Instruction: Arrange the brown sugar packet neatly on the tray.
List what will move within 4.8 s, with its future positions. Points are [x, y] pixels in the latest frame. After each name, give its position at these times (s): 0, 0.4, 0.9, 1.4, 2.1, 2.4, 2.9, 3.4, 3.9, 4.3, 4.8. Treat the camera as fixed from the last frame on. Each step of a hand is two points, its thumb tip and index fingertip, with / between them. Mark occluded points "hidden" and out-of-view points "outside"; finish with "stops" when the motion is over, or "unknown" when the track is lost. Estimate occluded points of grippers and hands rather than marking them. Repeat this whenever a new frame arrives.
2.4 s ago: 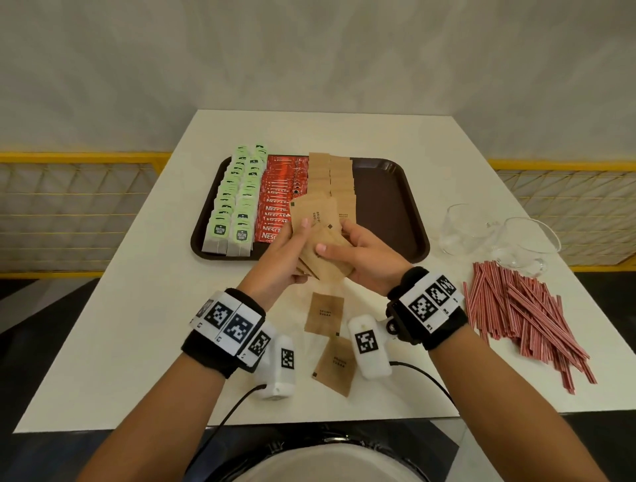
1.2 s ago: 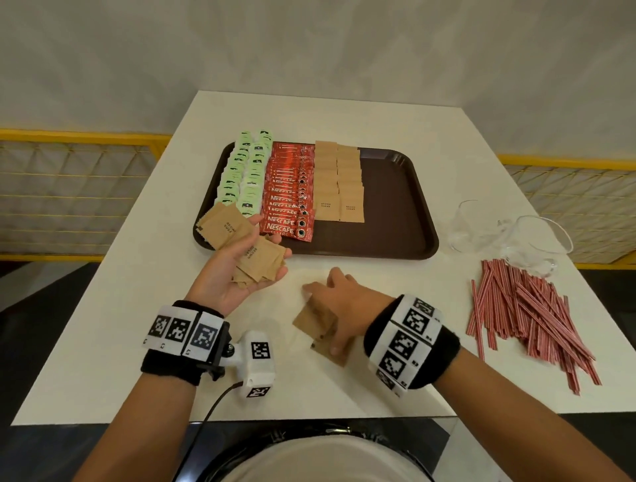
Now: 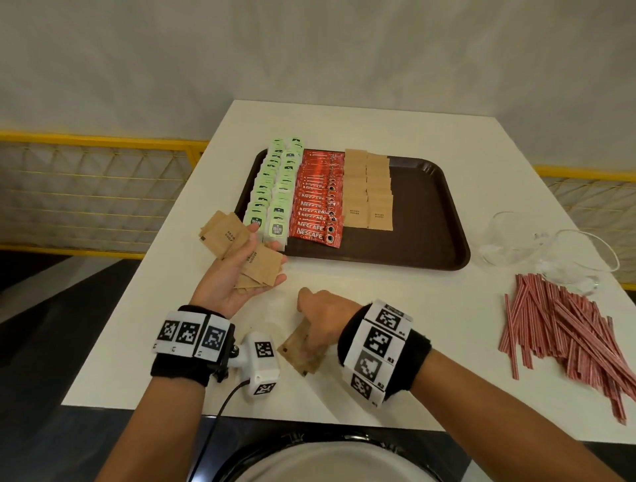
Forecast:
stack of brown sugar packets: [241, 250] [252, 260] [279, 249] [287, 243] [282, 245] [287, 243] [285, 244] [283, 246] [302, 234] [300, 235] [297, 228]
brown sugar packet: [302, 345] [322, 278] [341, 245] [337, 248] [368, 215] [363, 213] [387, 208] [380, 220] [381, 210] [381, 210] hidden
brown sugar packet: [300, 356] [306, 294] [330, 254] [329, 249] [358, 214] [353, 210] [355, 208] [355, 208] [355, 208] [355, 208] hidden
brown sugar packet: hidden hidden hidden hidden hidden hidden hidden hidden [319, 248] [331, 230] [351, 218]
brown sugar packet: hidden hidden hidden hidden hidden hidden hidden hidden hidden [318, 240] [332, 225]
left hand: [257, 233]/[262, 223] [276, 254]/[281, 234] [308, 258]/[307, 233] [319, 254]/[315, 229] [310, 247]/[307, 223] [314, 246]/[312, 223] [312, 247]/[310, 224] [308, 242]/[309, 223] [318, 222]/[329, 216] [305, 216]/[327, 216] [307, 209]/[320, 207]
right hand: [304, 351]/[301, 310] [320, 289]/[313, 261] [331, 263]/[326, 218] [327, 255]/[322, 238] [358, 223]/[376, 213] [354, 220]/[372, 211] [392, 216]/[393, 208] [382, 228]/[391, 222] [316, 259]/[324, 240] [331, 246]/[337, 239] [344, 232]/[361, 225]

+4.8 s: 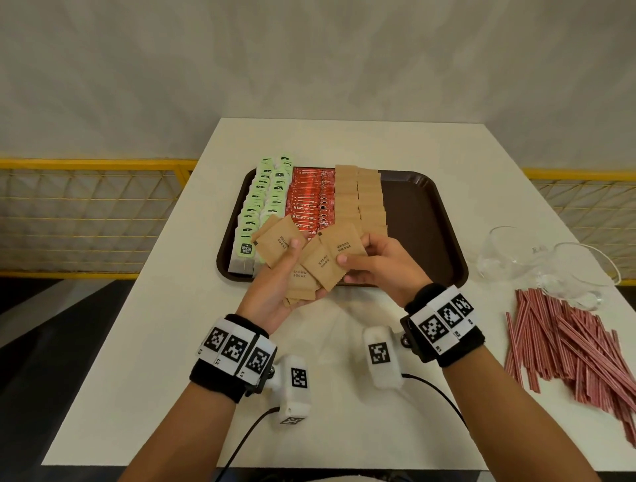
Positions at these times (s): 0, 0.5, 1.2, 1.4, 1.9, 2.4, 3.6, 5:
brown sugar packet: [344, 244] [347, 245] [356, 242] [343, 256] [341, 251] [370, 245] [376, 250] hidden
brown sugar packet: [322, 263] [318, 252] [308, 235] [319, 235] [315, 237] [350, 249] [348, 250] hidden
left hand: [298, 237]/[311, 232] [309, 251]/[313, 240] [304, 247]/[306, 238] [315, 252]/[315, 240] [316, 255]/[318, 241] [307, 256]/[305, 246] [307, 256]/[305, 246] [313, 241]/[323, 232]
right hand: [337, 259]/[354, 251] [338, 257]/[341, 247] [360, 253]/[350, 240] [345, 260]/[337, 256] [331, 248]/[324, 242] [362, 246]/[373, 221] [386, 251]/[381, 239] [341, 258]/[346, 251]

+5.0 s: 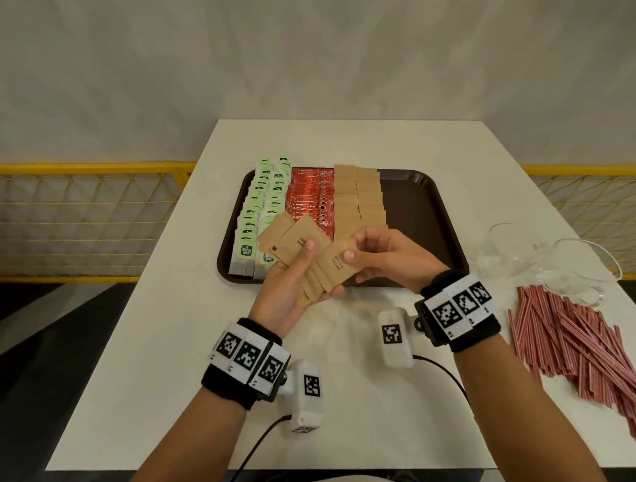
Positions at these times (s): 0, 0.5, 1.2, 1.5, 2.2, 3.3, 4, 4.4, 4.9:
stack of brown sugar packets: [300, 254] [296, 260] [306, 269] [309, 268] [292, 272] [296, 270] [299, 263] [304, 272] [317, 288]
brown sugar packet: [338, 261] [361, 243] [352, 254] [352, 252] [369, 252] [378, 255] [381, 259] stops
brown sugar packet: hidden hidden [329, 252] [332, 244] [349, 255] [349, 256] hidden hidden hidden
brown sugar packet: hidden hidden hidden hidden [313, 282] [315, 279] [327, 270] [353, 244] [353, 257]
brown sugar packet: hidden hidden hidden hidden [278, 258] [284, 257] [285, 249] [295, 251] [321, 252]
left hand: [313, 242]/[323, 232] [313, 248]/[315, 237] [322, 259]/[326, 246] [325, 259]/[329, 244] [307, 259]/[309, 246] [312, 259]/[315, 246] [311, 246]/[325, 235] [325, 256]/[335, 248] [335, 271]/[344, 260]
right hand: [341, 258]/[346, 251] [363, 231]/[355, 230] [342, 245]/[349, 238] [345, 245]/[354, 230] [356, 251]/[360, 238] [370, 251]/[380, 239] [331, 270]/[347, 262] [354, 229]/[353, 220] [345, 241]/[339, 245]

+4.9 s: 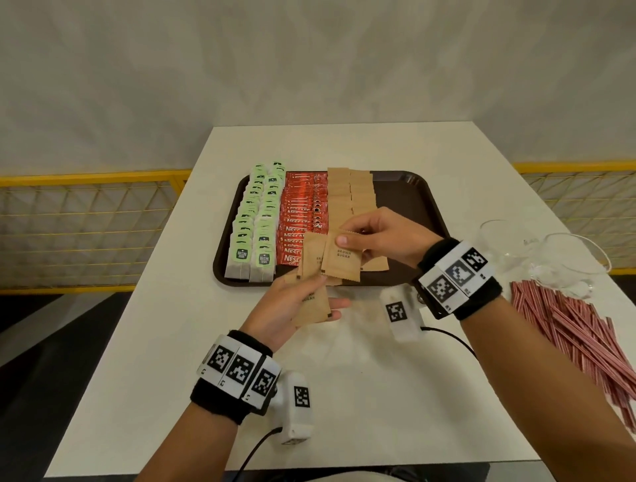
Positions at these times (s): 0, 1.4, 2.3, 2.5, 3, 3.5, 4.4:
stack of brown sugar packets: [311, 288] [297, 275] [314, 278] [318, 292] hidden hidden hidden
brown sugar packet: [343, 255] [367, 259] [372, 268] [372, 268] hidden hidden hidden
brown sugar packet: [315, 253] [346, 264] [346, 264] hidden hidden hidden hidden
brown sugar packet: hidden [296, 256] [322, 254] [334, 254] [385, 257] [379, 261] [374, 265]
brown sugar packet: hidden [297, 297] [309, 298] [318, 296] [328, 266] [350, 262] [348, 265]
left hand: [328, 271]/[336, 260] [304, 260]/[306, 251] [326, 269]/[325, 257] [334, 270]/[336, 256] [329, 261]/[330, 255] [348, 256]/[340, 245] [351, 270]/[338, 256]
right hand: [337, 241]/[331, 245] [352, 257]/[355, 247] [349, 225]/[362, 227] [333, 255]/[339, 256] [388, 256]/[387, 251] [381, 265]/[380, 248] [386, 249]/[388, 231]

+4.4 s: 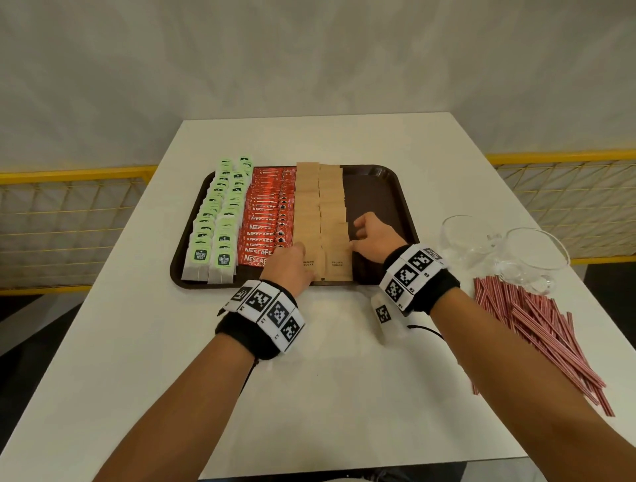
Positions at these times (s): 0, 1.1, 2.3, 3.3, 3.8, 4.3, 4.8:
left hand: [313, 269]/[301, 254] [314, 271]/[301, 254] [197, 177]/[200, 197] [215, 152]/[230, 173] [229, 188]/[210, 155] [260, 266]/[257, 210] [265, 262]/[258, 213]
right hand: [350, 246]/[353, 227] [335, 206]/[348, 196] [337, 175]/[352, 182] [323, 157]/[342, 163] [268, 257]/[266, 186] [278, 265]/[263, 198] [279, 262]/[265, 200]

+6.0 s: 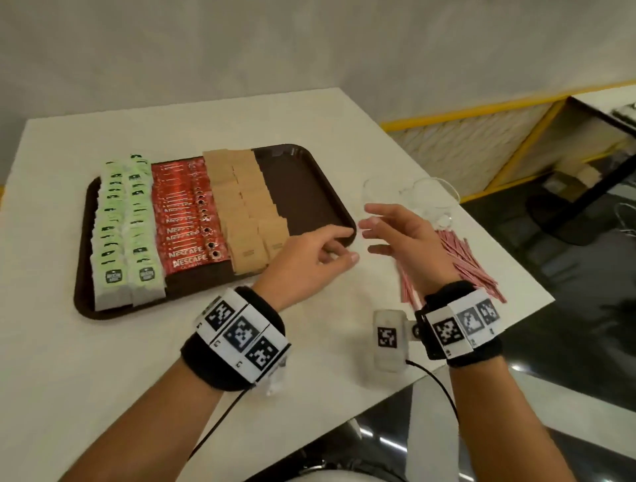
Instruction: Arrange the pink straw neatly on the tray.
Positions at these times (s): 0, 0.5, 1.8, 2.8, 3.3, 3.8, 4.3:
bundle of pink straws: [457, 263] [436, 263] [406, 262] [390, 243] [340, 202] [246, 196] [221, 204]
left hand: [360, 253]/[359, 230] [429, 270]/[396, 250] [404, 254]/[397, 236] [406, 182]/[401, 176] [293, 173]/[278, 176] [229, 225]/[258, 218] [209, 228]/[231, 216]
right hand: [369, 222]/[363, 209] [444, 279]/[473, 250] [423, 249]/[422, 250] [387, 249]/[384, 244] [322, 190]/[329, 199] [207, 196]/[215, 187] [176, 178]/[163, 163]

